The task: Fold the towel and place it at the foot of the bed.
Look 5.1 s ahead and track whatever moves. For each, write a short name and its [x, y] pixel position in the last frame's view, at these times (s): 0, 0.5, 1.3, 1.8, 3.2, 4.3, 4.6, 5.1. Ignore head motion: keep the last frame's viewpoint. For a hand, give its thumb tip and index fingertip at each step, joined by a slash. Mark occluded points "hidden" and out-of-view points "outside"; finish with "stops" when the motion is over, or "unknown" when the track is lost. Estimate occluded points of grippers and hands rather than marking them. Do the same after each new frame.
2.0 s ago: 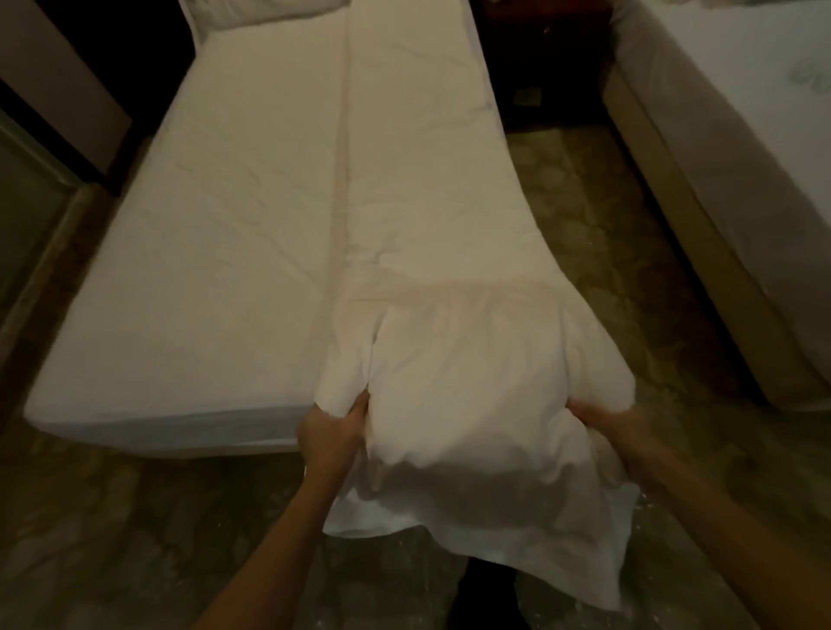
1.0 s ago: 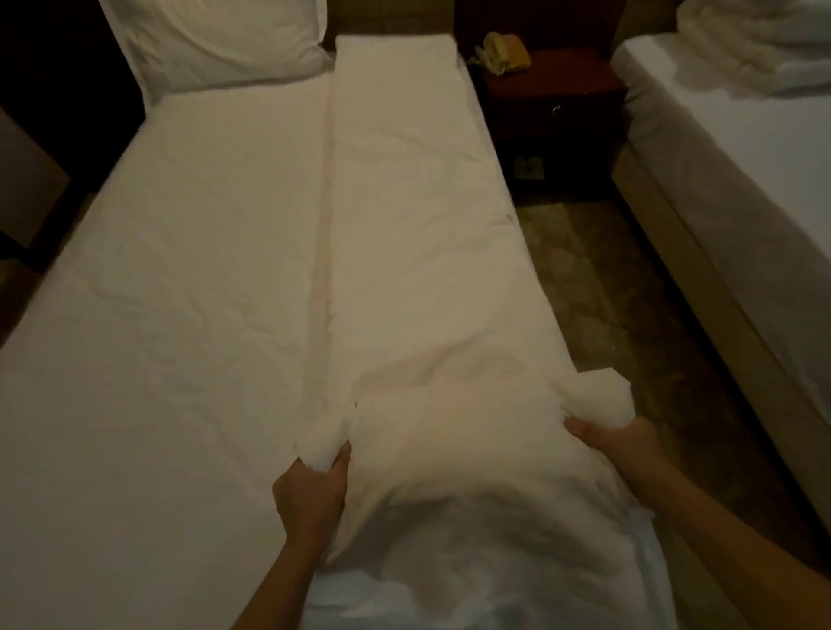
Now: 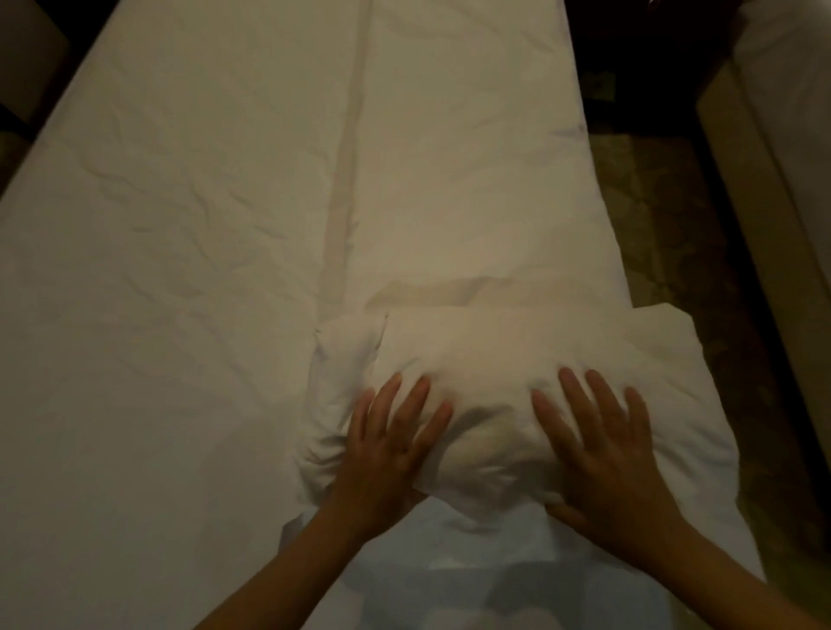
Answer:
long white folded duvet: [491, 318] [492, 316] [503, 305] [498, 306] [484, 239] [496, 250] [498, 244] [477, 252]
left hand: [448, 477]/[443, 395] [414, 472]/[439, 375] [485, 463]/[445, 359] [467, 455]/[429, 361] [422, 288]/[436, 281] [421, 174]/[409, 151] [472, 273]/[477, 231] [462, 192]/[448, 189]
right hand: [535, 520]/[530, 388] [550, 516]/[523, 374] [564, 392]/[531, 337] [533, 435]/[529, 356] [514, 254]/[519, 216] [578, 146]/[567, 145] [533, 206]/[540, 205] [493, 218]/[495, 183]

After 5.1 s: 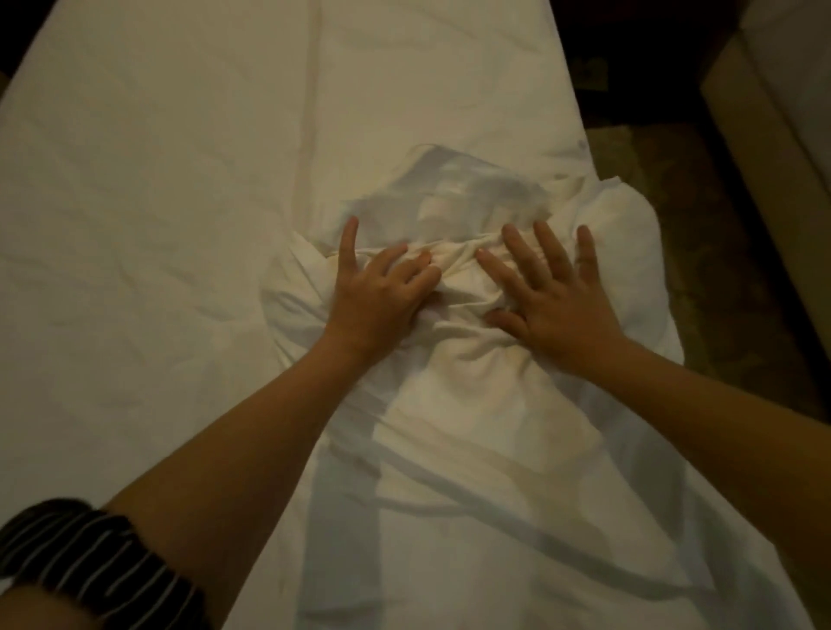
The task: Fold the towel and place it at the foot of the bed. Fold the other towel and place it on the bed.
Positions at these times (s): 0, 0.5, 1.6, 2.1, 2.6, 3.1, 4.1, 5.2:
long white folded duvet: [467, 325] [458, 284] [462, 289] [461, 313] [480, 304] stops
left hand: [439, 272]/[421, 264] [382, 230]/[380, 252] [344, 223]/[307, 239] [336, 224]/[335, 224] [428, 314]/[422, 291] unknown
right hand: [484, 301]/[483, 248] [473, 246]/[468, 222] [553, 171]/[573, 202] [542, 197]/[552, 179] [488, 360]/[495, 304] unknown

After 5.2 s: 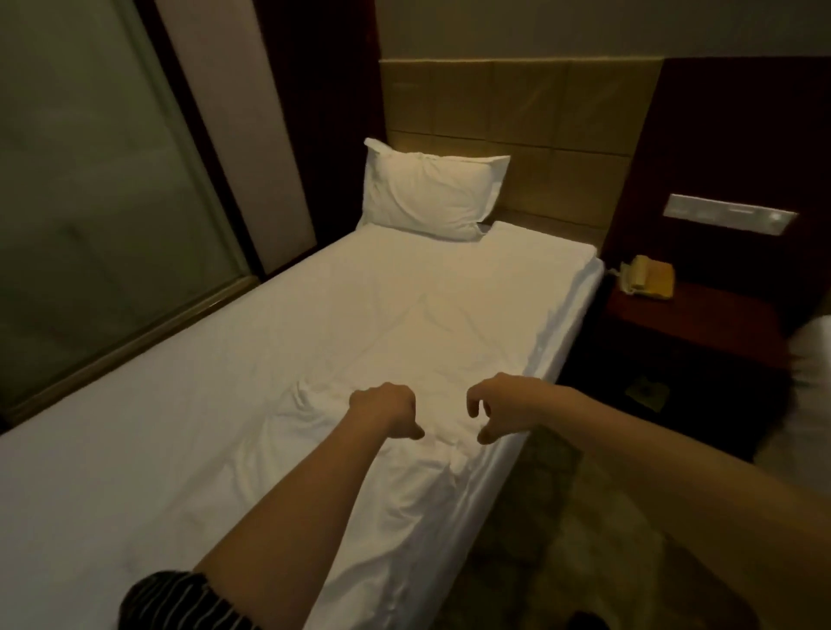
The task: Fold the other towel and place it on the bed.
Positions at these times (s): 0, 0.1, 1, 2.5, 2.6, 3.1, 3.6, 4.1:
long white folded duvet: [422, 403] [422, 403] [422, 403] [397, 384] [388, 387] [392, 388] [378, 408] [385, 372]
left hand: [426, 427]/[408, 414] [431, 409]/[411, 402] [385, 384]/[368, 402] [412, 442]/[404, 458] [406, 444]/[404, 455] [419, 430]/[423, 446] [418, 447]/[403, 453] [469, 447]/[459, 439]
right hand: [475, 431]/[470, 405] [476, 400]/[468, 380] [395, 356]/[374, 362] [383, 424]/[367, 443] [371, 420]/[356, 434] [370, 415]/[368, 421] [321, 398]/[304, 401] [315, 358]/[318, 360]

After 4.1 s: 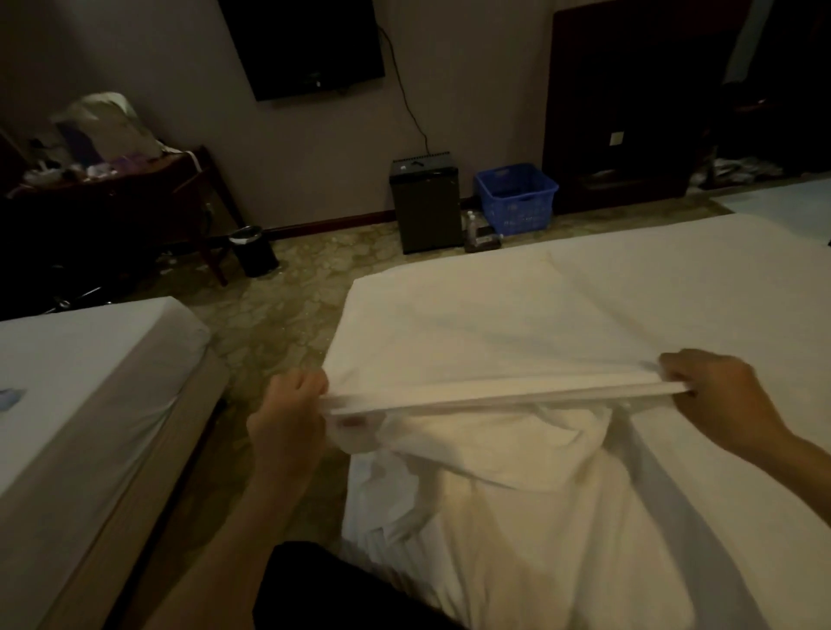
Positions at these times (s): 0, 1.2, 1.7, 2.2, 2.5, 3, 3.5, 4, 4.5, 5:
long white folded duvet: [506, 409] [509, 442] [492, 418] [470, 387] [470, 387] [483, 412] [498, 430] [505, 427] [508, 436] [495, 436]
left hand: [311, 421]/[320, 404] [390, 504]/[395, 494] [443, 386]/[419, 356] [451, 423]/[410, 395] [417, 411]/[385, 385] [374, 442]/[356, 443] [425, 528]/[398, 458] [411, 483]/[399, 456] [409, 530]/[414, 482] [368, 536]/[377, 488]
right hand: [687, 397]/[664, 385] [623, 509]/[612, 496] [474, 377]/[482, 357] [465, 417]/[485, 379] [473, 396]/[487, 371] [478, 408]/[492, 378] [466, 519]/[465, 430] [506, 466]/[496, 445] [547, 504]/[532, 462] [541, 483]/[530, 469]

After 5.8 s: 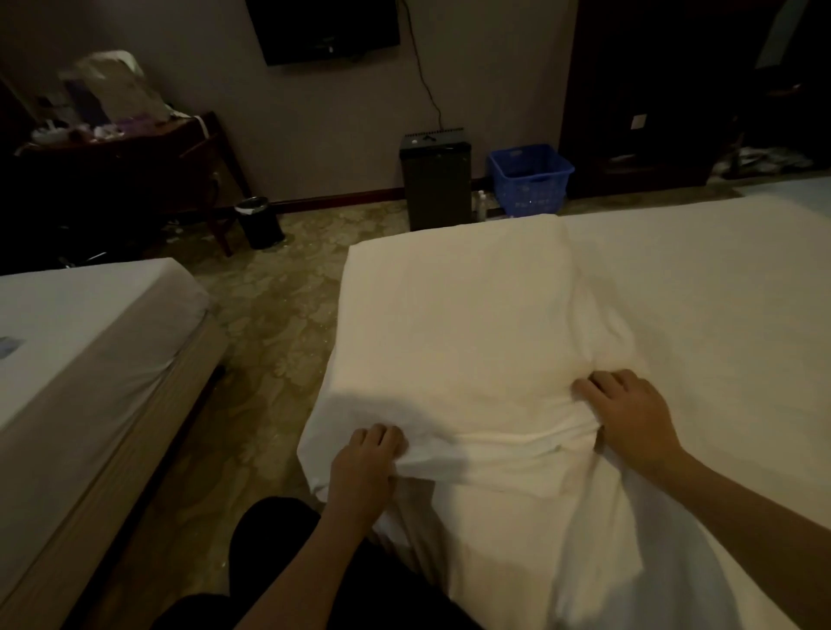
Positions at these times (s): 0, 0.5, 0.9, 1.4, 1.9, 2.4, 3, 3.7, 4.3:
left hand: [393, 491]/[397, 451] [409, 496]/[414, 466] [422, 380]/[412, 373] [387, 329]/[388, 315] [361, 270]/[366, 284] [427, 209]/[438, 232] [520, 250]/[546, 255] [546, 289]/[569, 288] [509, 268]/[534, 263]
right hand: [601, 435]/[584, 388] [628, 472]/[597, 425] [519, 377]/[524, 355] [426, 327]/[452, 331] [419, 291]/[454, 278] [452, 236]/[498, 244] [525, 252]/[555, 267] [566, 318]/[611, 340] [526, 322]/[562, 347]

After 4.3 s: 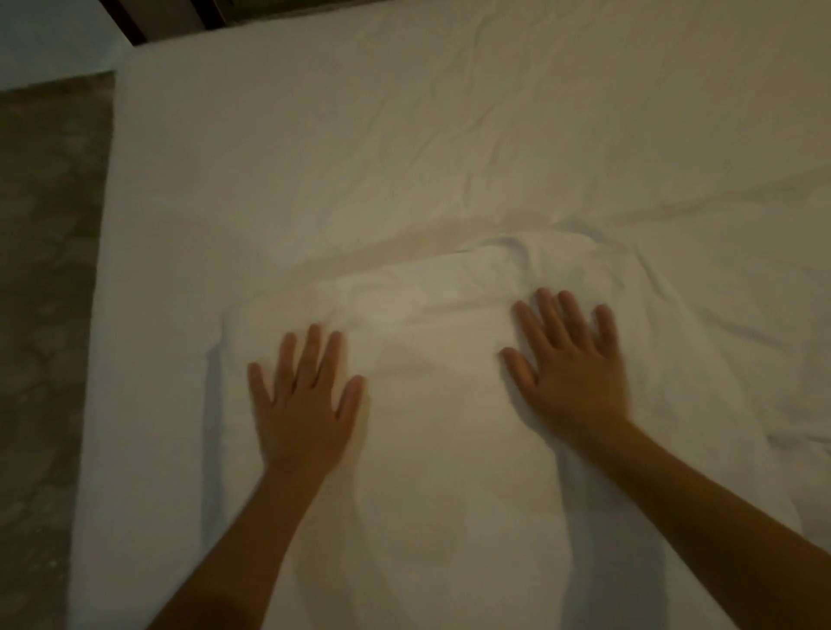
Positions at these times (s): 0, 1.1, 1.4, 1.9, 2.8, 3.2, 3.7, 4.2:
long white folded duvet: [519, 435] [519, 435] [519, 435] [519, 435] [601, 378] [605, 374] [622, 355] [644, 351]
left hand: [351, 380]/[328, 341] outside/[390, 565] [437, 592]/[400, 510] [604, 377]/[595, 320] [609, 280]/[588, 244] [596, 278]/[580, 253] [603, 230]/[579, 227] [592, 236]/[576, 235]
right hand: [515, 349]/[532, 310] [467, 590]/[482, 523] [554, 549]/[564, 488] [626, 401]/[628, 354] [674, 334]/[687, 324] [609, 225]/[605, 244] [651, 233]/[660, 248] [670, 261]/[685, 289]

